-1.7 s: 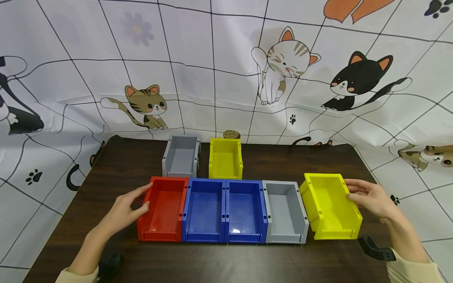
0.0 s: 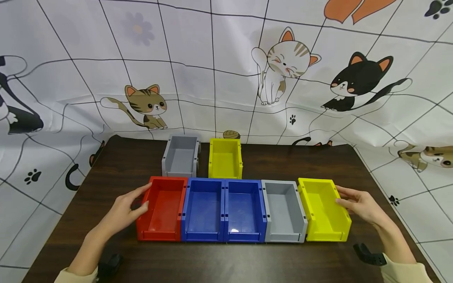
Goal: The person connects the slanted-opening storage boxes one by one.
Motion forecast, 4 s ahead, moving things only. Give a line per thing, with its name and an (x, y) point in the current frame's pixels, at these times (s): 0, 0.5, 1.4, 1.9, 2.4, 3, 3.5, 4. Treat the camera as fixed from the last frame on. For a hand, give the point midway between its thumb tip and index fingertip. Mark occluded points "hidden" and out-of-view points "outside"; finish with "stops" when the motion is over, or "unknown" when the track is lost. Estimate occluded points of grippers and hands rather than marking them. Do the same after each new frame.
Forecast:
yellow storage box: (324, 210) (322, 210) (315, 213) (301, 216) (289, 224) (292, 209) stops
yellow storage box: (225, 160) (225, 160) (225, 160) (225, 160) (225, 160) (225, 159) (244, 150) (279, 148)
connected row of red, blue and gray storage boxes: (222, 210) (222, 210) (217, 210) (207, 210) (199, 210) stops
left hand: (149, 193) (149, 194) (142, 194) (132, 196) (123, 196) stops
right hand: (331, 193) (303, 192) (286, 161) (257, 147) (239, 150) (236, 154) (256, 144) (291, 142)

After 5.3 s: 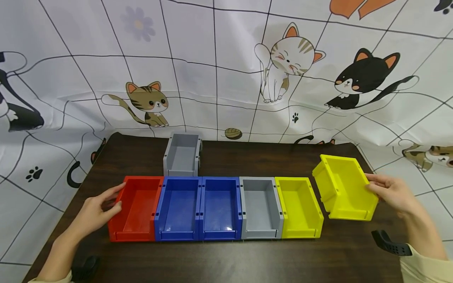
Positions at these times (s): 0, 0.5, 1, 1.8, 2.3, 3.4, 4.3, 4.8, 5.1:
yellow storage box: hidden hidden hidden (341, 201) (341, 201) (334, 204) stops

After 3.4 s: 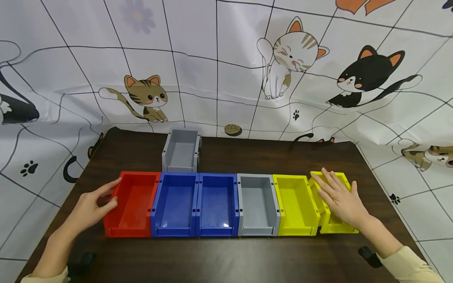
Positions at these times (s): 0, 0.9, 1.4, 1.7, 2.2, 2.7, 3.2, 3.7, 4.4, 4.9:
gray storage box: (181, 151) (181, 151) (181, 151) (181, 151) (181, 151) (181, 151) (181, 151) (181, 151) (182, 151) (189, 144)
right hand: (311, 184) (296, 173) (273, 158) (262, 151) (236, 142) (212, 136) (199, 135) (195, 142) (194, 144) (204, 132)

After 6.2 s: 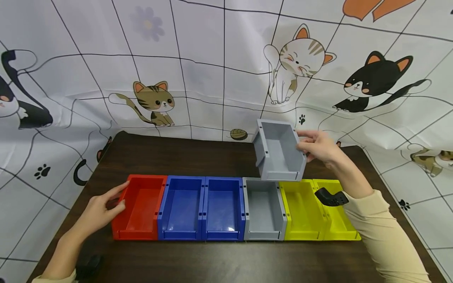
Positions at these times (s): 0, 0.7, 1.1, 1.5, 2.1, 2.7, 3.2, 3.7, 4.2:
yellow storage box: (303, 211) (302, 209) (293, 206) (288, 207) stops
yellow storage box: (338, 212) (339, 218) (329, 208) (324, 207) stops
gray storage box: (280, 150) (337, 174) (359, 185) (376, 191) (372, 199) (368, 200) stops
connected row of red, blue and gray storage boxes: (201, 208) (198, 208) (188, 208) (184, 208) stops
left hand: (126, 193) (124, 191) (114, 192) (110, 192) stops
right hand: (293, 140) (349, 162) (374, 175) (388, 177) (383, 187) (379, 188) stops

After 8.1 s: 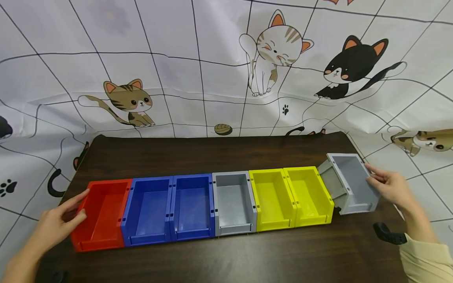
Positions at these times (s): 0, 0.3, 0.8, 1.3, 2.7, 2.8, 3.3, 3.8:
right hand: (359, 169) (359, 170) (361, 171) (360, 172) (325, 169) stops

